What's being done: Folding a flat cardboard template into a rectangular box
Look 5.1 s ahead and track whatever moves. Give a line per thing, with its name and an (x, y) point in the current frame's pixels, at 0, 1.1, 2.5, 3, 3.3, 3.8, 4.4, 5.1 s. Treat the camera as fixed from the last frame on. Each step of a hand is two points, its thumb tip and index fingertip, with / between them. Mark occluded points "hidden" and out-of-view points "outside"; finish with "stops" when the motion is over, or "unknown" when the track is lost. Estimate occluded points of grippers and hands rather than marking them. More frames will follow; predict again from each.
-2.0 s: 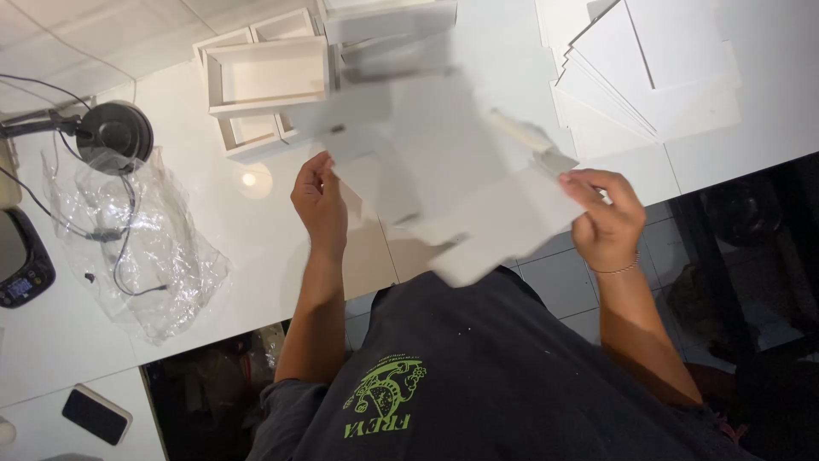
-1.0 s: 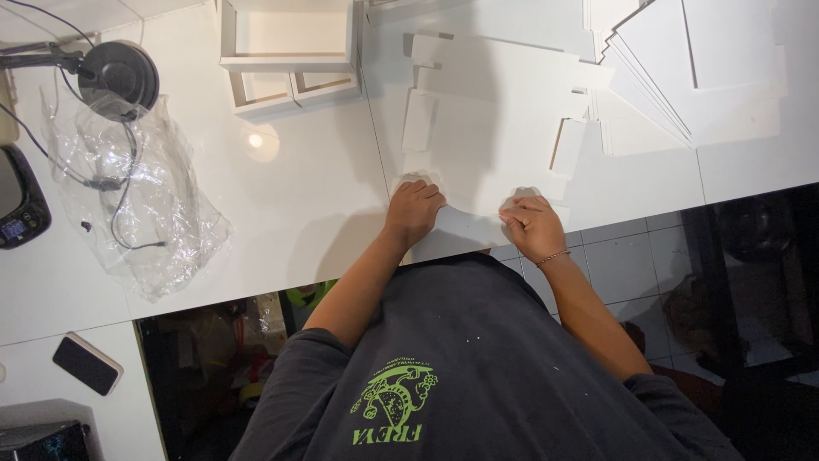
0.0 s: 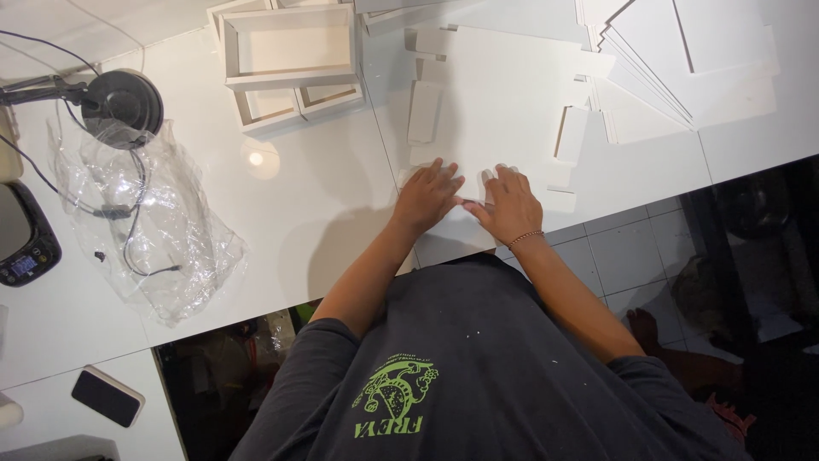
left hand: (463, 200)/(460, 181) (455, 204)/(447, 200) (437, 187)/(434, 173) (443, 197)/(442, 178) (451, 198)/(451, 188) (476, 206)/(465, 172) (462, 196)/(458, 169) (460, 197)/(457, 172)
right hand: (468, 206)/(489, 186) (490, 206)/(498, 201) (521, 200)/(534, 204) (504, 197)/(526, 188) (507, 192)/(521, 194) (514, 197)/(543, 186) (553, 196)/(584, 184) (484, 199)/(525, 181)

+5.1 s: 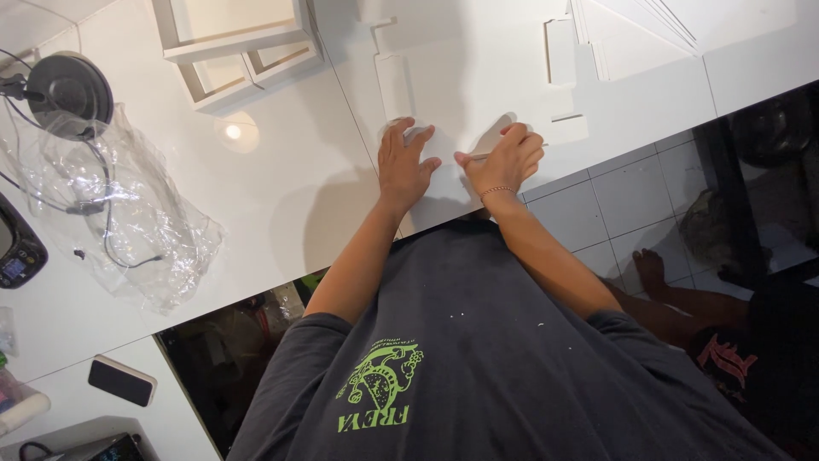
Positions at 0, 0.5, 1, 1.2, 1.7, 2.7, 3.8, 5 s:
white cardboard box template: (476, 74) (473, 72) (478, 72) (474, 72) (474, 60) (473, 71) (473, 52) (469, 78)
left hand: (436, 160)/(430, 133) (435, 158)/(429, 133) (445, 169)/(432, 165) (446, 161)/(440, 158) (440, 144)/(441, 129) (435, 154)/(438, 156) (448, 144)/(448, 115) (444, 142)/(439, 141)
right hand: (462, 159)/(502, 137) (545, 148)/(599, 121) (509, 155)/(514, 133) (515, 143)/(516, 139) (514, 131)/(510, 127) (510, 144)/(516, 141) (494, 126)/(491, 94) (488, 141)/(506, 126)

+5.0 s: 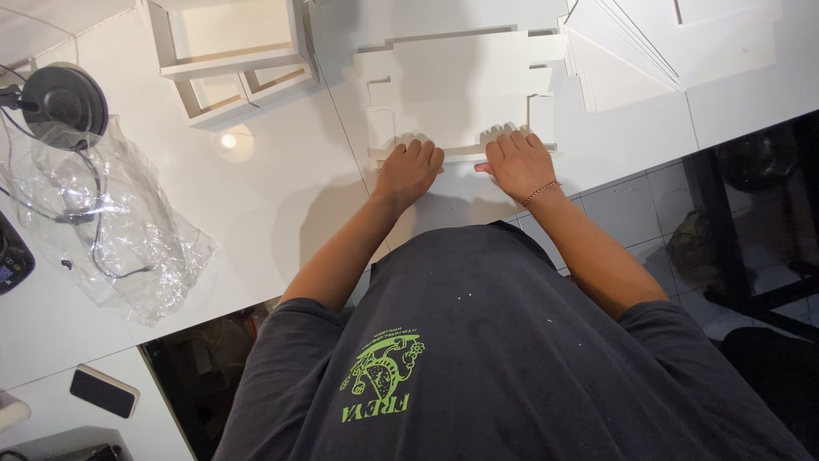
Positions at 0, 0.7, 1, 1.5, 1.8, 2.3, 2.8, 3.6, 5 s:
white cardboard box template: (461, 102) (459, 116) (455, 122) (457, 115) (463, 129) (451, 112) (443, 113) stops
left hand: (435, 162)/(431, 162) (423, 173)/(423, 173) (418, 177)/(420, 177) (434, 167)/(388, 146) (397, 157)/(395, 127) (437, 207)/(428, 171) (424, 187)/(421, 175) (418, 178)/(414, 162) (406, 183)/(413, 167)
right hand: (478, 163)/(496, 149) (477, 178)/(486, 174) (478, 182)/(488, 181) (462, 193)/(455, 176) (531, 162)/(515, 146) (464, 181)/(469, 173) (468, 179)/(469, 176) (450, 170)/(466, 149) (490, 164)/(492, 143)

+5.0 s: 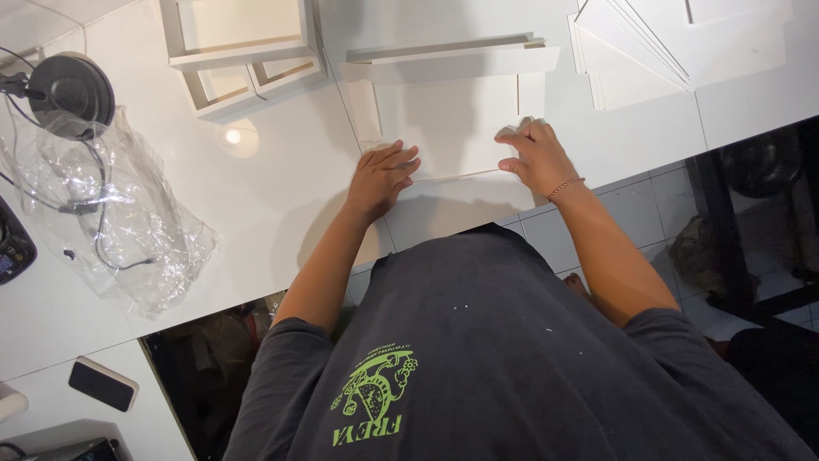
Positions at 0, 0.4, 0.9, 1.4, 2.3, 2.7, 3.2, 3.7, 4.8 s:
white cardboard box template: (450, 109) (447, 108) (447, 105) (439, 93) (452, 107) (452, 122) stops
left hand: (411, 181)/(419, 164) (425, 200)/(416, 173) (427, 183)/(431, 166) (428, 165)/(417, 165) (436, 156)/(425, 127) (431, 162)/(429, 148) (426, 188)/(425, 193) (427, 183)/(424, 170) (431, 185)/(431, 184)
right hand: (495, 163)/(498, 142) (494, 183)/(502, 164) (487, 170)/(485, 158) (485, 147)/(490, 145) (466, 152)/(462, 122) (473, 167)/(478, 144) (475, 177)/(484, 185) (484, 178)/(487, 171) (466, 184)/(470, 183)

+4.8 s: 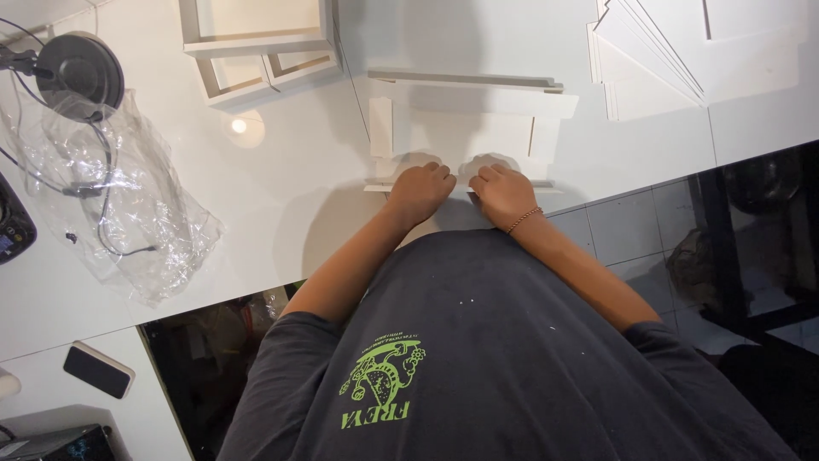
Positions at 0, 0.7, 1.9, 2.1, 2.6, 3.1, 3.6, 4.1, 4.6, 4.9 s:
white cardboard box template: (466, 133) (474, 132) (478, 136) (478, 129) (457, 107) (460, 103) (460, 105) (469, 97) (466, 95) (454, 91)
left hand: (441, 189)/(441, 188) (443, 184)/(446, 167) (451, 177)/(431, 165) (449, 167)/(429, 161) (466, 166)/(418, 142) (448, 161)/(439, 130) (448, 193)/(450, 190) (430, 186)/(433, 182) (431, 162)/(418, 163) (452, 157)/(439, 155)
right hand: (476, 190)/(480, 189) (490, 182)/(487, 175) (487, 175)/(509, 172) (488, 175)/(503, 172) (486, 140)/(520, 127) (496, 155)/(510, 111) (516, 182)/(506, 176) (526, 173)/(523, 168) (524, 155)/(529, 154) (505, 160)/(515, 155)

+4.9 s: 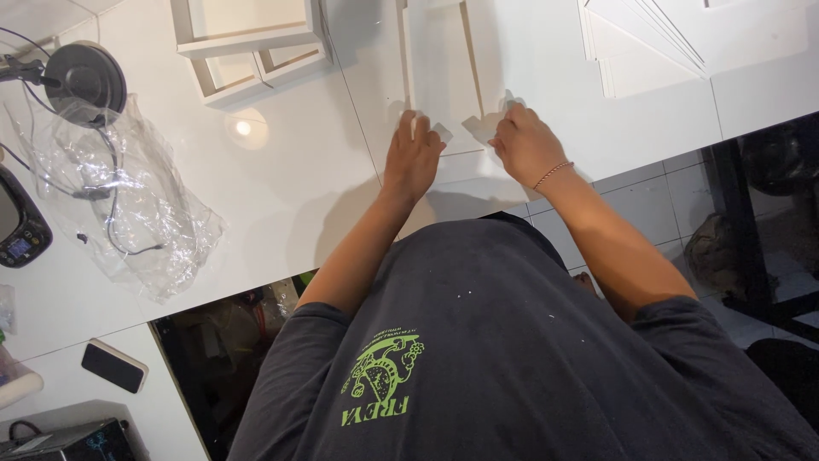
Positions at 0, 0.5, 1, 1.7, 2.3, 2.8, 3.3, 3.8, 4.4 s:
white cardboard box template: (442, 74) (448, 78) (446, 77) (451, 85) (439, 76) (423, 67) (428, 78) stops
left hand: (443, 142)/(430, 141) (451, 150)/(454, 138) (447, 169)/(431, 159) (452, 187)/(447, 189) (451, 181)/(445, 185) (452, 177)/(449, 169) (442, 177)/(435, 184) (434, 167)/(433, 181) (432, 162)/(425, 169)
right hand: (496, 142)/(507, 137) (481, 142)/(484, 146) (465, 170)/(469, 142) (468, 185)/(473, 188) (477, 174)/(485, 172) (471, 168)/(495, 152) (465, 170)/(466, 164) (453, 172)/(458, 171) (464, 151)/(456, 148)

